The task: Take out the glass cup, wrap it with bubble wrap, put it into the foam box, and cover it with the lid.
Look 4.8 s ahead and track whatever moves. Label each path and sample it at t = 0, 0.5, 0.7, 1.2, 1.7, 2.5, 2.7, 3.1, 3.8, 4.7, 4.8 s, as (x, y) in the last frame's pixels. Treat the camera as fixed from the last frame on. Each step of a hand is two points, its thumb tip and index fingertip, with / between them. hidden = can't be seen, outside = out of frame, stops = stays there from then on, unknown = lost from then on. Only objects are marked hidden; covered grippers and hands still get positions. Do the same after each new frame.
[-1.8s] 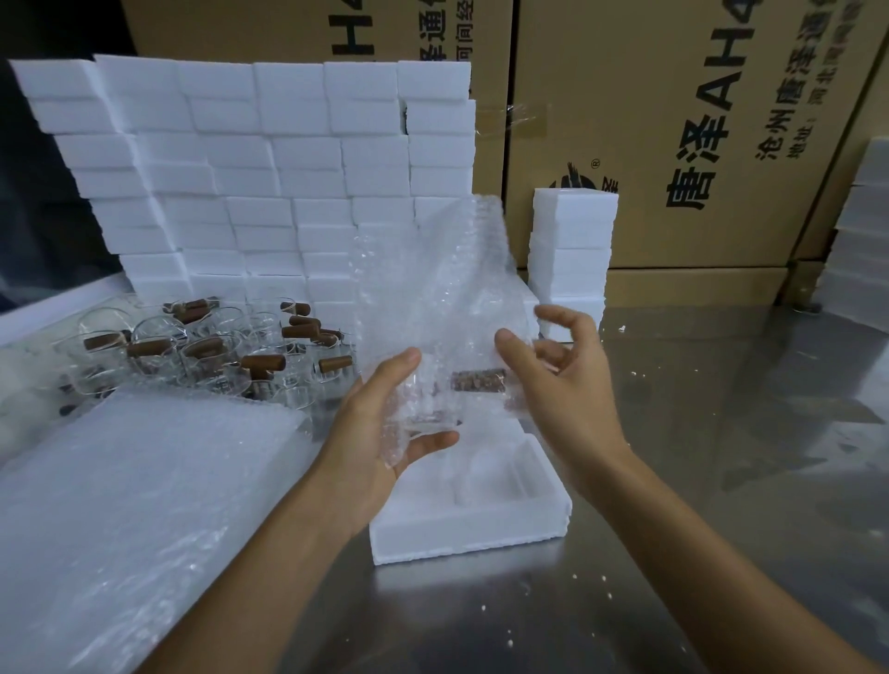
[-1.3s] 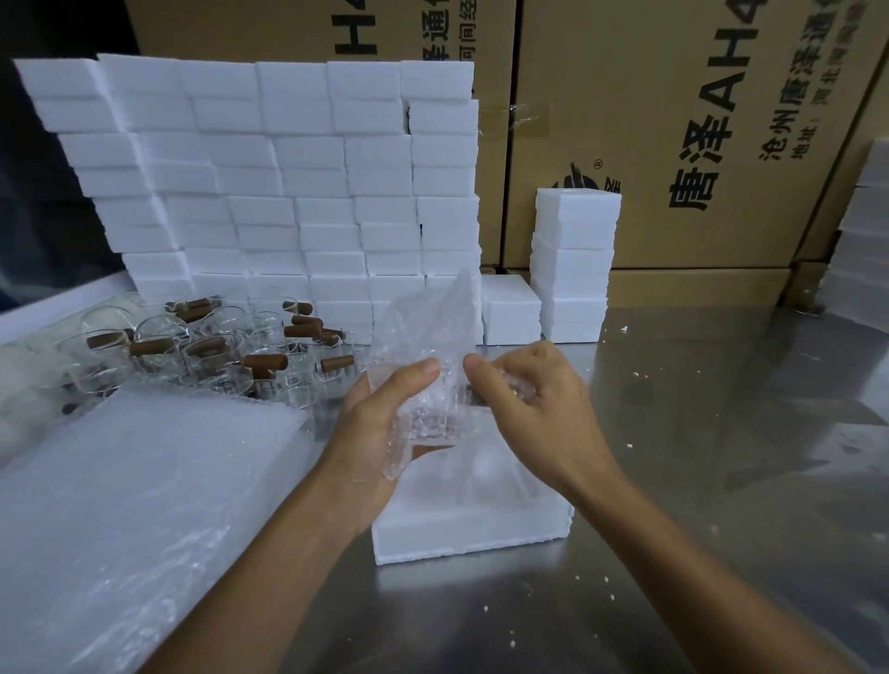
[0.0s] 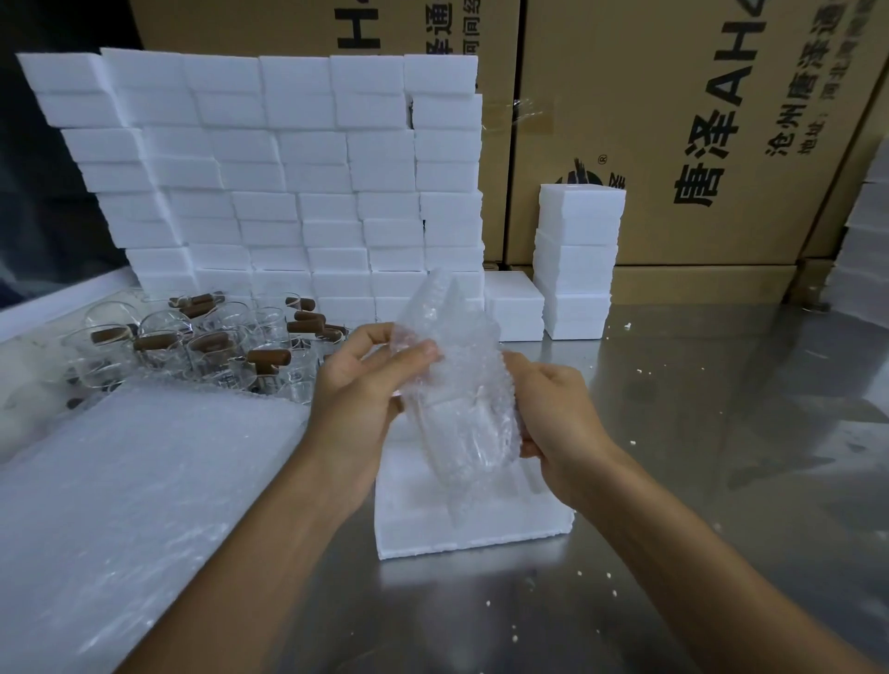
glass cup with wooden handle: (465, 414) (484, 403) (488, 409) (482, 382) (458, 396) (464, 458) (448, 416) (448, 392) (467, 406) (464, 350) (462, 351)
bubble wrap sheet: (456, 375) (487, 371) (493, 385) (488, 364) (455, 377) (465, 477) (445, 402) (448, 381) (471, 395) (471, 350) (469, 351)
left hand: (445, 357)/(423, 342) (528, 428)/(493, 334) (536, 466)/(504, 403) (537, 412)/(479, 339) (487, 416)/(467, 367) (500, 444)/(452, 392) (467, 389)/(427, 375) (422, 334)/(456, 362) (453, 405)/(472, 379) (464, 395)/(441, 311) (461, 385)/(438, 307)
right hand: (494, 362)/(510, 413) (529, 352)/(528, 385) (541, 351)/(565, 393) (535, 317)/(516, 372) (469, 365)/(480, 360) (430, 396)/(470, 475) (417, 404)/(430, 384) (432, 433)/(434, 376) (475, 439)/(435, 401) (463, 403)/(475, 301) (470, 400)/(480, 297)

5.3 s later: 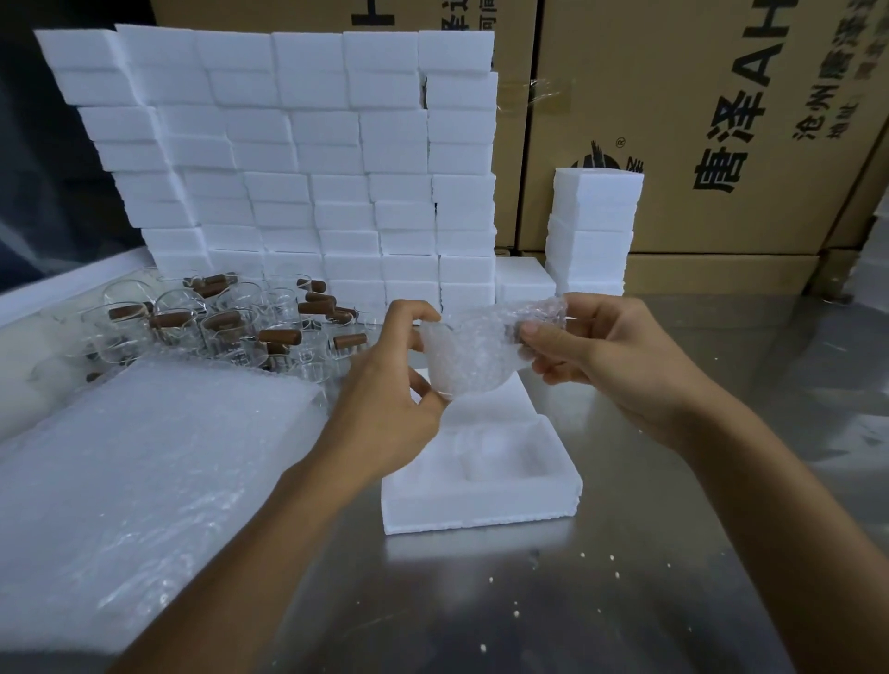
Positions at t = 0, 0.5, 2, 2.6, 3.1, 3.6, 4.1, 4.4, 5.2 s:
glass cup with wooden handle: (469, 353) (449, 420) (430, 427) (429, 423) hidden hidden hidden hidden hidden
bubble wrap sheet: (479, 347) (460, 413) (444, 430) (444, 425) hidden hidden hidden hidden hidden
white foam box base: (481, 475) (481, 475) (481, 475) (481, 475) (481, 475) (481, 475) (481, 475) (450, 487) (451, 490)
white foam box lid: (483, 400) (483, 400) (483, 400) (455, 333) (458, 392) (469, 411) (453, 416) stops
left hand: (453, 390)/(449, 318) (461, 447)/(442, 368) (459, 399)/(406, 390) (365, 290)/(383, 319) (389, 360)/(351, 385) (411, 375)/(376, 409) (402, 368)/(367, 387) (439, 395)/(391, 354) (394, 493)/(400, 379)
right hand: (522, 329)/(516, 333) (484, 397)/(488, 396) (496, 423)/(483, 412) (547, 322)/(542, 309) (546, 377)/(545, 375) (549, 388)/(541, 384) (478, 419)/(498, 381) (493, 469)/(491, 377) (505, 481)/(491, 378)

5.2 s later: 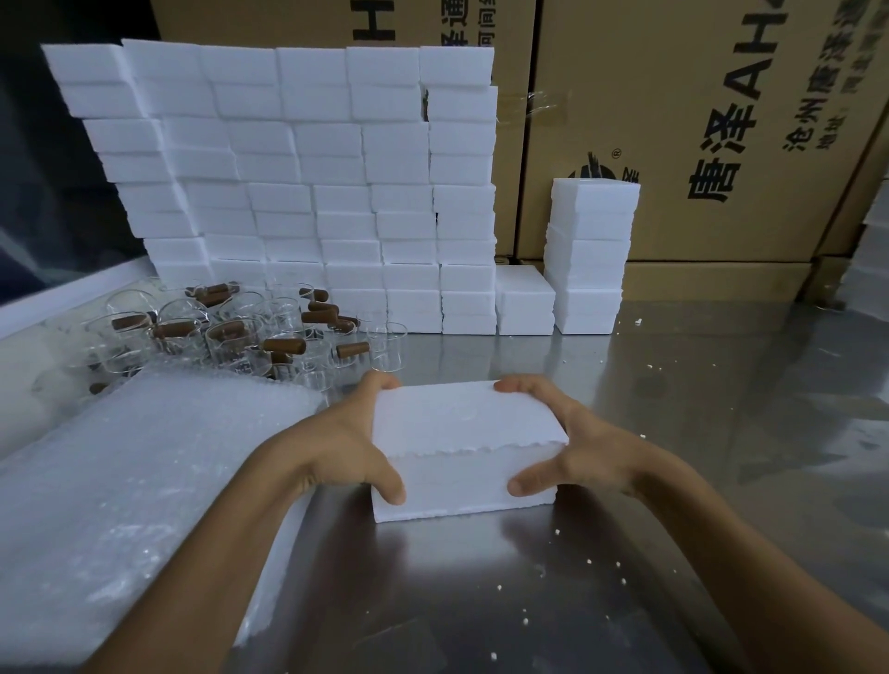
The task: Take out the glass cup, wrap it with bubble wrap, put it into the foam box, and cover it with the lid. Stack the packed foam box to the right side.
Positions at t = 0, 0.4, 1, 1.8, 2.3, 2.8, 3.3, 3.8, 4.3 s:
white foam box base: (465, 497) (462, 495) (468, 465) (487, 475) (581, 185) hidden hidden hidden (604, 168)
white foam box lid: (467, 428) (466, 424) (481, 403) (478, 400) (587, 137) hidden hidden hidden (610, 136)
left hand: (400, 501)/(404, 387) (402, 488)/(396, 369) (494, 402)/(417, 391) (446, 380)/(428, 378) (474, 439)/(471, 436) unknown
right hand: (511, 488)/(495, 385) (502, 495)/(507, 396) (490, 475)/(530, 390) (502, 500)/(484, 406) (586, 230)/(602, 144) unknown

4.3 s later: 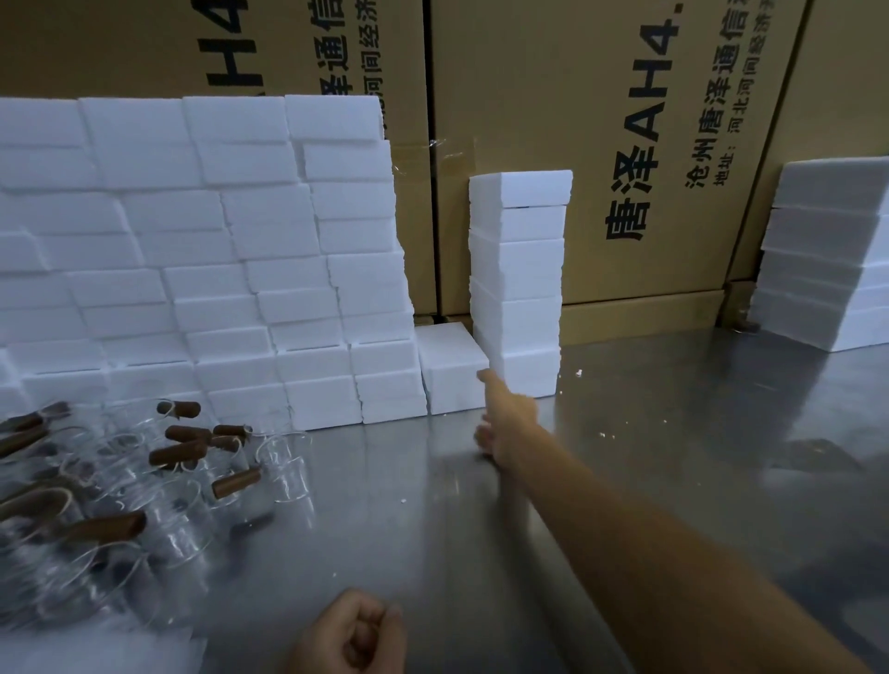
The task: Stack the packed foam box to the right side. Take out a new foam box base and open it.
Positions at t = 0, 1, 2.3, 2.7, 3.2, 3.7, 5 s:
white foam box base: (454, 396) (460, 421) outside outside stops
white foam box lid: (450, 353) (456, 375) (402, 665) outside outside outside outside
glass cup with wooden handle: (246, 482) (246, 482) (246, 482) (246, 482) (246, 482) (246, 482) (435, 521)
left hand: (406, 602)/(396, 632) (392, 602)/(389, 624) (302, 596)/(306, 583) (289, 594)/(300, 649) (305, 598)/outside (357, 625)/(343, 580) (366, 629)/(342, 582)
right hand: (480, 373)/(491, 399) (466, 368)/(468, 412) (528, 566)/(511, 623) (468, 574)/(451, 544) (470, 571)/(530, 637) (457, 573)/(498, 518) (422, 492)/(434, 493)

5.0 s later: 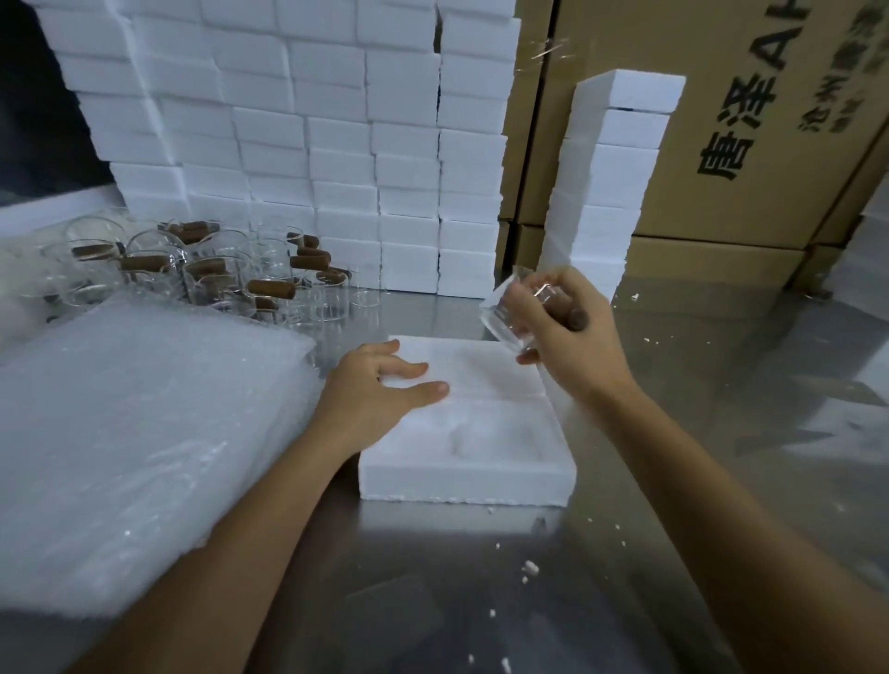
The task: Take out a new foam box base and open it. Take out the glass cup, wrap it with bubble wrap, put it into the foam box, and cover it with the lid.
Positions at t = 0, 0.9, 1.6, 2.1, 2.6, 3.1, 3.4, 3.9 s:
glass cup with wooden handle: (517, 313) (487, 340) (517, 361) (527, 342) (539, 328) (538, 322) (559, 274) (538, 292)
bubble wrap sheet: hidden hidden (201, 423) (237, 372) (334, 370) (352, 384) (415, 345) (437, 274)
left hand: (447, 387)/(429, 364) (461, 376)/(457, 329) (261, 315)/(204, 322) (288, 263)/(297, 256) (357, 273)/(386, 300) (364, 308)/(397, 264) (421, 343)/(474, 248) (475, 350)/(520, 213)
right hand: (514, 285)/(519, 295) (503, 347)/(490, 306) (510, 417)/(487, 288) (513, 393)/(506, 274) (531, 378)/(525, 258) (527, 373)/(527, 259) (558, 258)/(529, 253) (556, 258)/(510, 283)

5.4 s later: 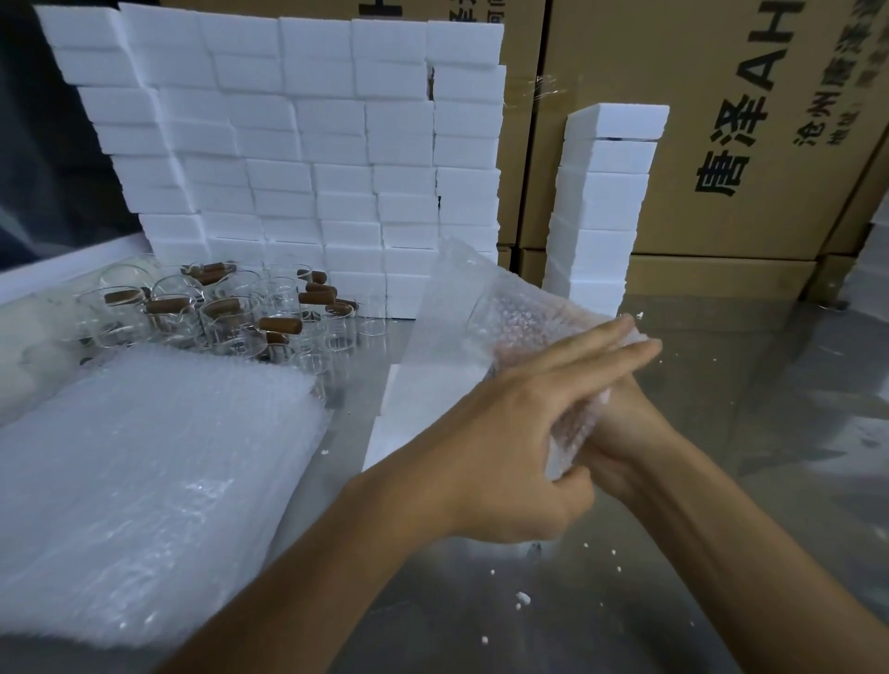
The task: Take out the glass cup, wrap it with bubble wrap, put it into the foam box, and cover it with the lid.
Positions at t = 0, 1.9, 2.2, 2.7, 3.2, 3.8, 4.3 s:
glass cup with wooden handle: hidden (443, 346) (365, 345) (413, 320) (484, 369) (468, 388) (460, 371)
bubble wrap sheet: (507, 341) (503, 368) (437, 332) (465, 263) (539, 289) (500, 306) (466, 318)
left hand: (573, 458)/(662, 343) (456, 340)/(447, 313) (388, 291)/(393, 305) (408, 285)/(401, 284) (503, 353)/(481, 333) (503, 368)/(509, 338) (493, 367)/(504, 328)

